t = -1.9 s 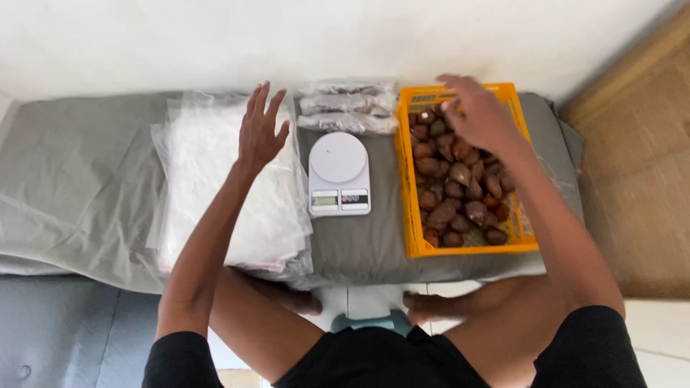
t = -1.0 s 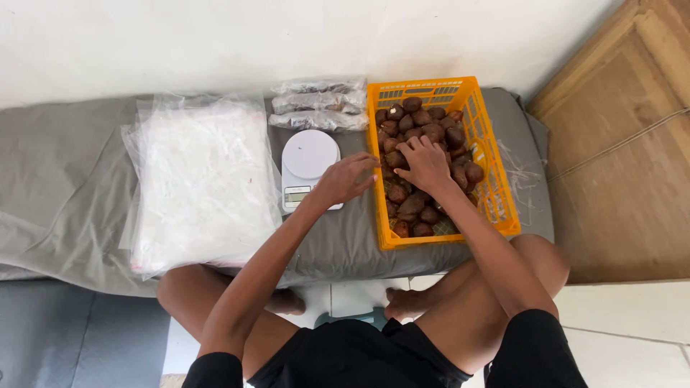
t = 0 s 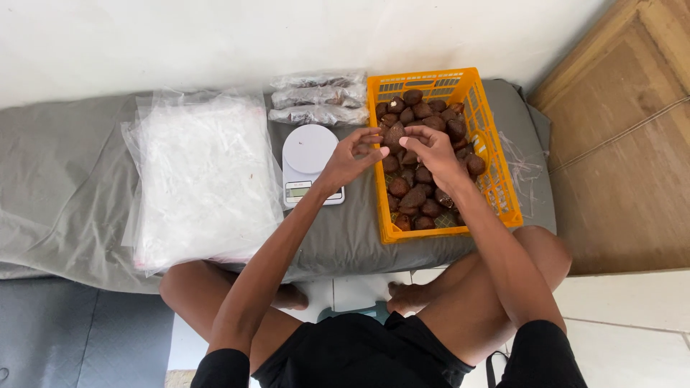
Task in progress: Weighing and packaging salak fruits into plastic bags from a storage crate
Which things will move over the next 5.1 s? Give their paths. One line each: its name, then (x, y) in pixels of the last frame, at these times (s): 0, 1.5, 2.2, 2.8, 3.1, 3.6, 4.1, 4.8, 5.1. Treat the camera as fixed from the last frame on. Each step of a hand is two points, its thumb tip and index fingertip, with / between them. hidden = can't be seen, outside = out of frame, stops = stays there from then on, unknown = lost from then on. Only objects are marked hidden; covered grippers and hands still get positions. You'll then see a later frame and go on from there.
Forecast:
brown salak fruit: (395, 136) (299, 138) stops
brown salak fruit: hidden hidden hidden (430, 134) (421, 129) (393, 132) (320, 134) stops
left hand: (385, 151)/(379, 129) (300, 149)/(290, 120) (301, 158)/(299, 121) (313, 146)/(316, 108) (366, 151)/(368, 112) (401, 147)/(390, 118) (321, 145)/(319, 126) (328, 141)/(317, 124) (327, 143)/(317, 124)
right hand: (403, 142)/(403, 134) (463, 119)/(471, 107) (444, 140)/(430, 131) (437, 144)/(436, 124) (420, 140)/(429, 128) (402, 138)/(398, 135) (423, 147)/(422, 127) (469, 160)/(473, 149) (460, 165)/(468, 153)

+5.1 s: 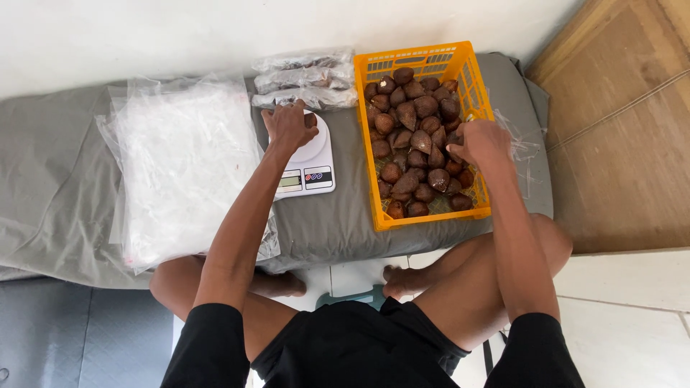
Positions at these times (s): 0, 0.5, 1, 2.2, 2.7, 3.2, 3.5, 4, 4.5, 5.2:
brown salak fruit: (454, 140) (451, 140) (454, 137) (381, 131) (330, 138) (287, 144) stops
clear plastic bag: (192, 171) (192, 171) (192, 171) (192, 171) (192, 171) (192, 171) (192, 171) (192, 171) (191, 175) (222, 187)
left hand: (313, 129)/(301, 110) (315, 129)/(304, 115) (315, 128)/(306, 117) (379, 138)/(379, 116) (318, 131)/(306, 118) (287, 150)/(277, 147) (289, 150)/(280, 152) (267, 224)/(240, 190) (229, 213)/(232, 207) (276, 277)/(277, 267)
right hand: (451, 148)/(460, 134) (447, 145)/(463, 152) (449, 139)/(462, 130) (390, 138)/(393, 121) (389, 130)/(393, 115) (393, 125)/(394, 119) (399, 123)/(400, 119) (401, 130)/(402, 128) (330, 180)/(332, 174) (251, 155)/(256, 155)

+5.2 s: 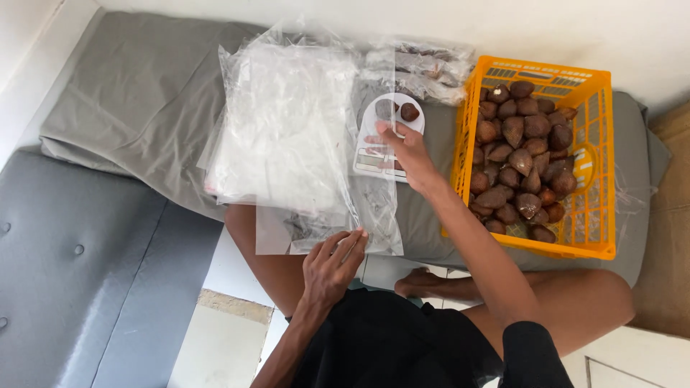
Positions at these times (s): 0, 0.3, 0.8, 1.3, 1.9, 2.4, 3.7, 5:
clear plastic bag: (327, 145) (347, 146) (336, 139) (376, 137) (352, 143) (329, 150) (316, 184) (325, 187)
left hand: (363, 245)/(367, 237) (297, 226)/(292, 207) (291, 131)/(295, 92) (292, 119)/(285, 94) (296, 71)/(296, 66) (255, 69)/(260, 82) (279, 218)/(263, 199) (279, 210)/(273, 200)
right hand: (374, 123)/(371, 125) (391, 107)/(384, 109) (373, 99)/(367, 95) (413, 95)/(406, 74) (444, 102)/(438, 109) (399, 68)/(413, 78) (374, 180)/(376, 168) (390, 180)/(388, 174)

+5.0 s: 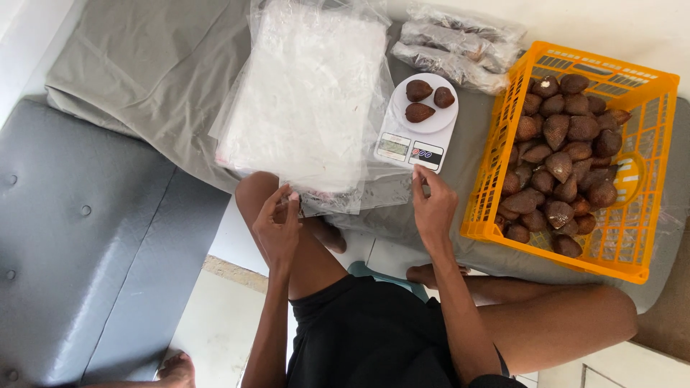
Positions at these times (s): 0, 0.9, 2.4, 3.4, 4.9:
clear plastic bag: (347, 178) (343, 192) (358, 196) (360, 190) (354, 199)
left hand: (295, 196)/(289, 185) (291, 194)/(302, 194) (314, 217)/(299, 192) (306, 198)/(294, 188) (306, 205)/(310, 200)
right hand: (416, 174)/(415, 167) (401, 182)/(397, 179) (409, 211)/(426, 205) (420, 194)/(432, 184) (410, 196)/(406, 188)

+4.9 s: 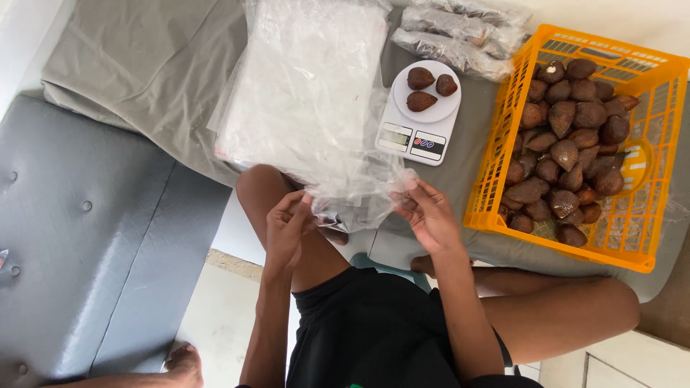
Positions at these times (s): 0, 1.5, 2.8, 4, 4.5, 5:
clear plastic bag: (355, 192) (368, 200) (365, 187) (360, 217) (359, 213) (362, 196)
left hand: (307, 199)/(311, 194) (323, 220)/(303, 215) (323, 203)/(322, 191) (304, 217)/(297, 227) (325, 228)/(301, 243) (325, 212)/(313, 210)
right hand: (412, 188)/(408, 180) (416, 206)/(430, 213) (408, 188)/(413, 176) (429, 221)/(423, 231) (404, 203)/(407, 211) (420, 197)/(471, 160)

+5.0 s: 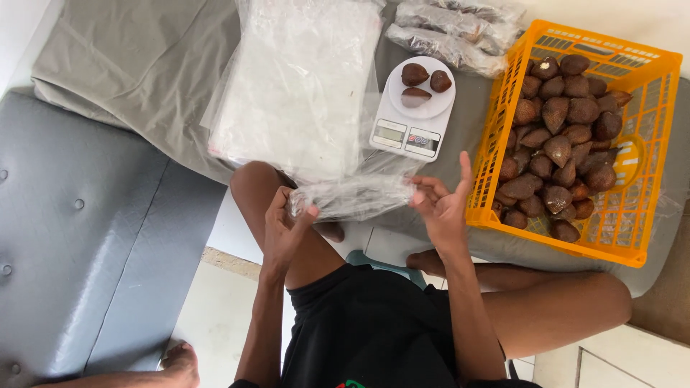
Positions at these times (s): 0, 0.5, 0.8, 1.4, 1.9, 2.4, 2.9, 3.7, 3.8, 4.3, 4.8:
clear plastic bag: (354, 191) (356, 188) (361, 187) (360, 202) (371, 220) (368, 218) (371, 205) (380, 197) (376, 198) (365, 196) (370, 185)
left hand: (316, 208)/(305, 205) (313, 197)/(289, 182) (316, 201)/(297, 193) (320, 204)/(325, 199) (321, 210)/(333, 211) (310, 214)/(309, 225) (328, 217)/(303, 244) (322, 205)/(310, 168) (323, 200)/(295, 155) (329, 217)/(298, 160) (330, 197)/(297, 180)
right hand: (411, 192)/(462, 154) (404, 194)/(433, 163) (416, 193)/(423, 188) (404, 197)/(403, 186) (425, 218)/(418, 215) (425, 210)/(414, 221) (419, 189)/(432, 188) (442, 176)/(441, 160) (446, 179)/(451, 157) (397, 212)/(419, 161) (414, 187)/(433, 177)

